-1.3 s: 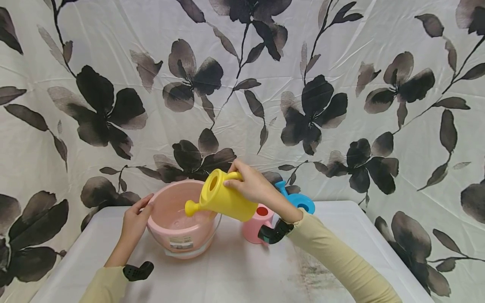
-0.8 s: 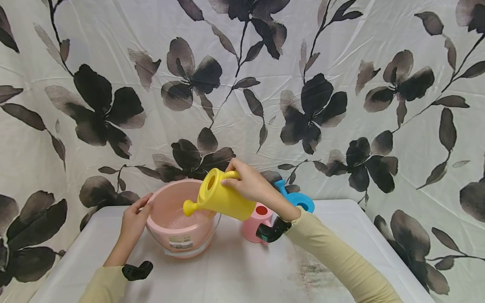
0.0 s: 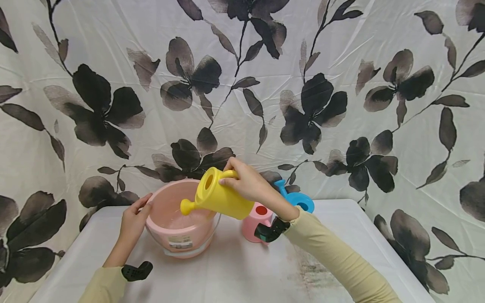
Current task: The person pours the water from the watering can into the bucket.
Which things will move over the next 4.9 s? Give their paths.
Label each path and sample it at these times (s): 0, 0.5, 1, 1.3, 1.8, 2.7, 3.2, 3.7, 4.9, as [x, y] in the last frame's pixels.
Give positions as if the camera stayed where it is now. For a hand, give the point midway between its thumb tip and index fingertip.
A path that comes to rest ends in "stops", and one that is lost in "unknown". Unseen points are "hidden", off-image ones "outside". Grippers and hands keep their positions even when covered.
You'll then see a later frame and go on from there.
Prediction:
right hand: [217, 179] [216, 178] [215, 178] [214, 177] [215, 177] [213, 179] [211, 180] [211, 180] [207, 183]

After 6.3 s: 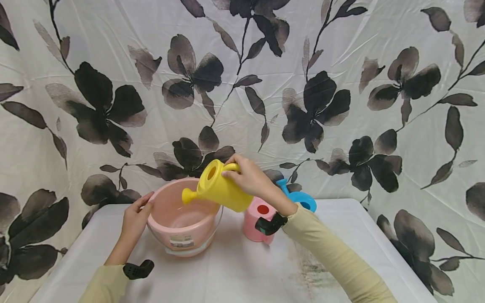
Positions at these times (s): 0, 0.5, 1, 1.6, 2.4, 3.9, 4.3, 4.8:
yellow watering can: [225, 187] [227, 186] [230, 186] [240, 196] [286, 202] [348, 219] [341, 219] [336, 217]
right hand: [218, 171] [224, 169] [229, 171] [247, 181] [298, 194] [359, 217] [350, 216] [342, 214]

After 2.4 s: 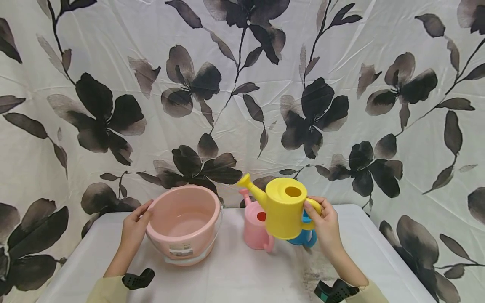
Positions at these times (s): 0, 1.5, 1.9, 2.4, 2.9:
yellow watering can: [286, 208] [349, 225] [342, 225] [337, 223] [337, 222]
right hand: [298, 200] [360, 223] [351, 221] [344, 219] [343, 226]

